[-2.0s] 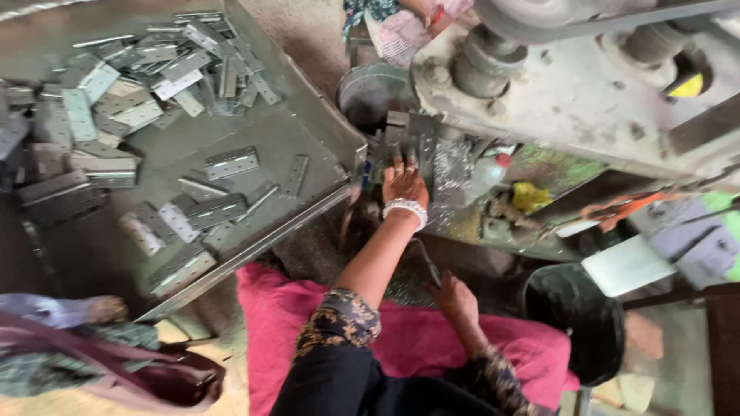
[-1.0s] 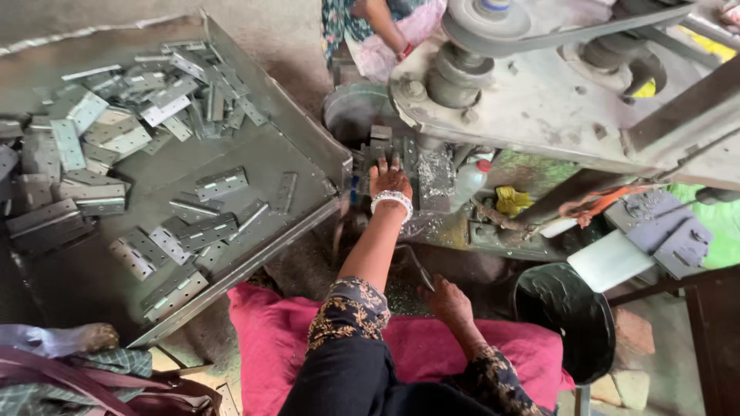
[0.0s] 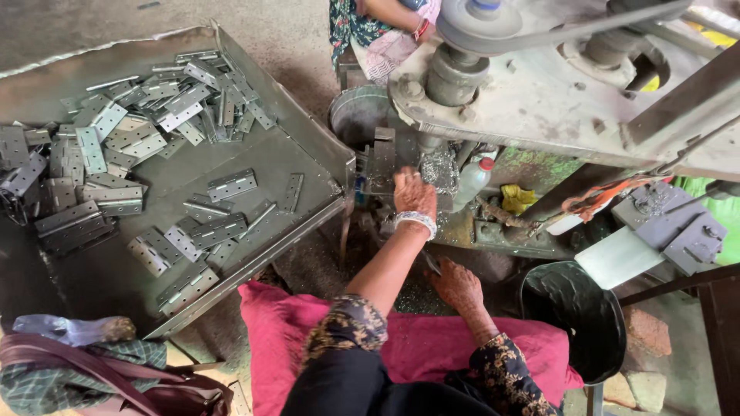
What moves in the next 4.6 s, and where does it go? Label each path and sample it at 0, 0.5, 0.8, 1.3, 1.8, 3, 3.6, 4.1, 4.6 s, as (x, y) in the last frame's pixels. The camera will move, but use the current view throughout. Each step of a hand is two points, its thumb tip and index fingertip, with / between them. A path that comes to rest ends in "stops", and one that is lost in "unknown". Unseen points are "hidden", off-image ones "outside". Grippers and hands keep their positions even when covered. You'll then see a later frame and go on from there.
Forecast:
bent metal lever handle: (429, 262) (433, 257) (432, 259) (426, 284) (426, 279) (431, 249) (456, 238) (456, 238) (434, 252)
steel hinge: (407, 171) (401, 187) (401, 185) (403, 178) (399, 176) hidden hidden hidden hidden
steel hinge: (291, 193) (291, 193) (291, 193) (291, 193) (291, 193) (295, 193) (330, 224) (383, 211) (407, 185)
left hand: (429, 191)/(419, 186) (409, 219)/(399, 223) (422, 206)/(406, 199) (409, 208)/(403, 199) (413, 199)/(408, 188) (311, 197)/(297, 184) (336, 230)/(331, 222) (393, 216)/(391, 209) (410, 216)/(406, 209)
right hand: (426, 274)/(441, 264) (427, 268)/(444, 260) (424, 270)/(444, 260) (426, 292)/(441, 295) (425, 288)/(441, 288) (444, 246)/(457, 231) (356, 257)/(363, 231) (417, 235)/(420, 220) (443, 256)/(446, 257)

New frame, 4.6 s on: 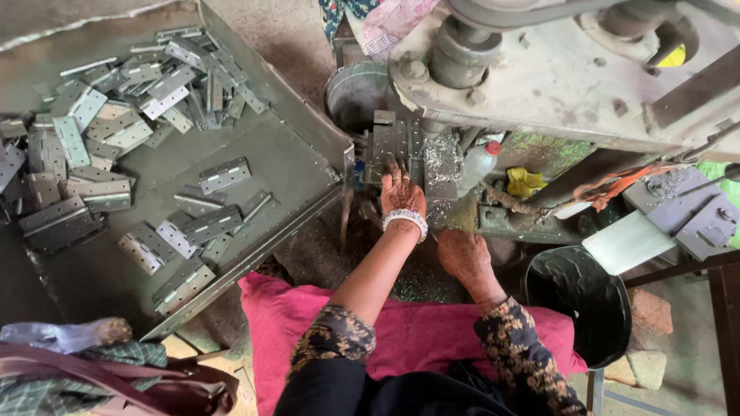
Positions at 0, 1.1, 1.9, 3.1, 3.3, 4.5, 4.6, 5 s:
bent metal lever handle: (437, 237) (429, 265) (441, 242) (432, 258) (429, 255) (434, 249) (438, 246) (435, 244)
steel hinge: (409, 169) (404, 141) (412, 186) (403, 166) (401, 157) hidden hidden hidden
steel hinge: (254, 209) (254, 209) (254, 209) (254, 209) (254, 209) (254, 209) (253, 205) (269, 214)
left hand: (412, 201)/(408, 193) (406, 174)/(402, 156) (402, 202)/(407, 188) (412, 184)/(409, 174) (412, 176)/(408, 167) (314, 195)/(311, 187) (276, 201)/(263, 187) (246, 217)/(234, 201)
right hand: (446, 241)/(449, 242) (431, 275)/(446, 275) (445, 228)/(460, 216) (431, 267)/(446, 270) (433, 270)/(445, 271) (442, 251)/(454, 242) (445, 242)/(455, 232) (445, 243)/(456, 233)

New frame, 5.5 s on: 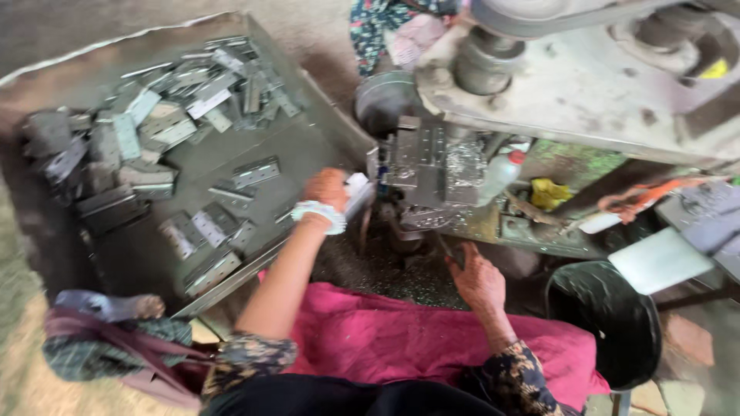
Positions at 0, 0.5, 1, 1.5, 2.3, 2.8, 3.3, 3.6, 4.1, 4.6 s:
bent metal lever handle: (446, 250) (452, 255) (453, 262) (452, 255) (449, 256) (448, 252) (446, 272) (445, 267) (446, 269) (449, 263)
steel hinge: (355, 187) (421, 173) (421, 177) (424, 165) (425, 176) (426, 180) (426, 172) (426, 163) (427, 152) (425, 149)
left hand: (342, 188)/(342, 182) (428, 206)/(423, 195) (435, 204)/(428, 192) (432, 193)/(429, 182) (435, 203)/(425, 195) (438, 204)/(423, 193) (432, 197)/(428, 186) (429, 192)/(427, 177) (428, 182)/(427, 165) (430, 182)/(429, 167)
right hand: (448, 261)/(466, 247) (443, 268)/(462, 263) (447, 275)/(466, 268) (446, 267)/(465, 262) (443, 269)/(463, 264) (443, 267)/(463, 264) (444, 284)/(459, 285) (447, 282)/(463, 283) (446, 282)/(461, 284) (448, 280)/(464, 277)

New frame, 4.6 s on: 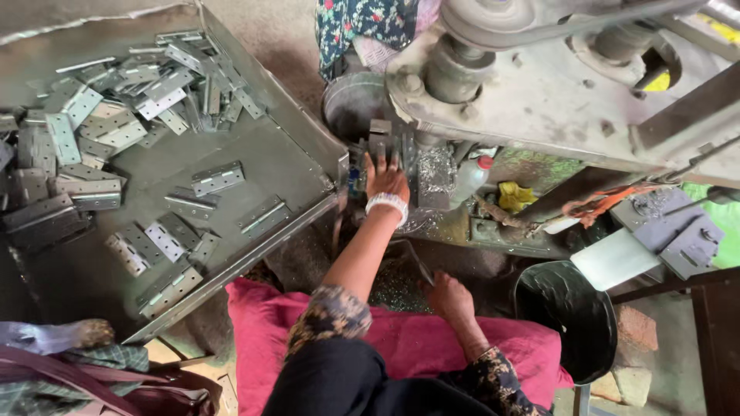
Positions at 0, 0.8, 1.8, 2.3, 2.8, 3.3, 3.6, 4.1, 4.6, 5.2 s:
steel hinge: (395, 153) (397, 193) (399, 159) (398, 149) hidden hidden hidden hidden hidden hidden
steel hinge: (264, 217) (264, 217) (264, 217) (264, 217) (270, 215) (331, 203) (396, 183) (397, 177) (392, 168) (396, 151)
left hand: (400, 185)/(399, 170) (402, 217)/(396, 204) (401, 190)/(397, 184) (405, 185)/(401, 172) (288, 205)/(266, 183) (334, 205)/(330, 190) (405, 211)/(402, 201) (397, 200)/(392, 191) (404, 193)/(403, 176) (404, 177)/(400, 164)
right hand: (419, 282)/(435, 278) (415, 272)/(436, 267) (419, 281)/(435, 278) (425, 286)/(432, 283) (433, 260)/(446, 250) (430, 263)/(442, 255) (422, 273)/(438, 260) (418, 285)/(432, 283) (423, 285)/(439, 287) (423, 285)/(440, 286)

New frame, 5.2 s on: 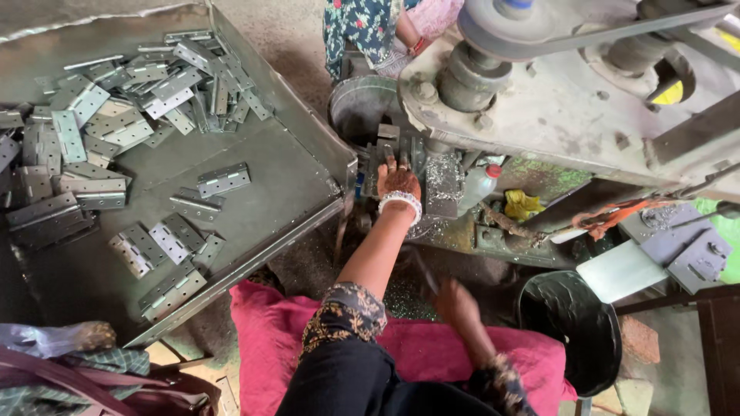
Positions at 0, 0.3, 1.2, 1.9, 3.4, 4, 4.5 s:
bent metal lever handle: (425, 273) (425, 271) (427, 258) (422, 276) (435, 261) (431, 259) (428, 261)
steel hinge: (402, 156) (401, 155) (403, 186) (402, 172) hidden hidden hidden
steel hinge: (223, 180) (223, 180) (223, 180) (223, 180) (223, 180) (293, 197) (294, 198)
left hand: (409, 182)/(405, 168) (410, 190)/(406, 176) (414, 209)/(404, 199) (415, 195)/(406, 187) (307, 189)/(304, 188) (286, 194)/(276, 187) (289, 195)/(287, 185)
right hand: (426, 290)/(442, 291) (422, 288)/(439, 288) (424, 275)/(442, 269) (423, 292)/(437, 291) (441, 279)/(457, 268) (433, 271)/(447, 257) (429, 276)/(444, 266)

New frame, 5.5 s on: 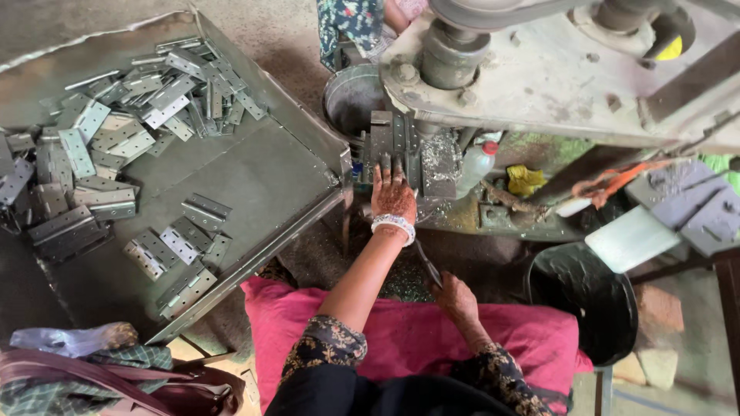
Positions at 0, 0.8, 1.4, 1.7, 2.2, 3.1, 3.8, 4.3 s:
bent metal lever handle: (428, 265) (431, 265) (426, 247) (428, 240) (427, 237) (430, 239) (432, 256) (435, 236)
steel hinge: (401, 168) (401, 146) (400, 149) (418, 188) (404, 176) (401, 146) (395, 146) hidden
left hand: (414, 187)/(402, 172) (407, 172)/(403, 153) (409, 180)/(402, 168) (409, 196)/(415, 185) (419, 196)/(403, 179) (408, 175)/(404, 168) (408, 165)/(403, 149) (218, 239)/(172, 247)
right hand: (428, 279)/(442, 276) (431, 277)/(447, 274) (430, 262)/(456, 243) (432, 234)/(460, 210) (431, 244)/(451, 238) (437, 257)/(452, 257) (435, 274)/(447, 270) (454, 220)/(485, 204)

